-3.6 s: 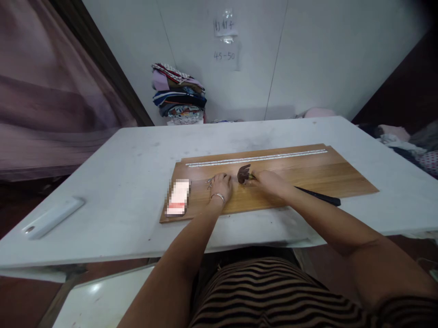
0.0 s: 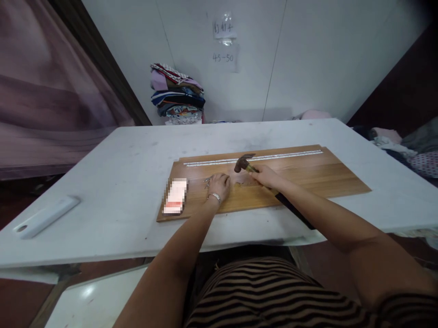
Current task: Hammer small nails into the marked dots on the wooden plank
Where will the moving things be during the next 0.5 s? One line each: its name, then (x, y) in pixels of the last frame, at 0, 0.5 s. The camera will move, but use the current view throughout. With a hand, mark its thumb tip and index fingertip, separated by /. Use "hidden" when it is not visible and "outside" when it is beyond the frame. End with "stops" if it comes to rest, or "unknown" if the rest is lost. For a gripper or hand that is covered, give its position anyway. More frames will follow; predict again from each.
claw hammer with black grip: (245, 164) (237, 158)
left hand: (227, 180)/(230, 182) (244, 158)/(243, 169)
right hand: (248, 175)/(249, 177) (235, 182)/(229, 170)

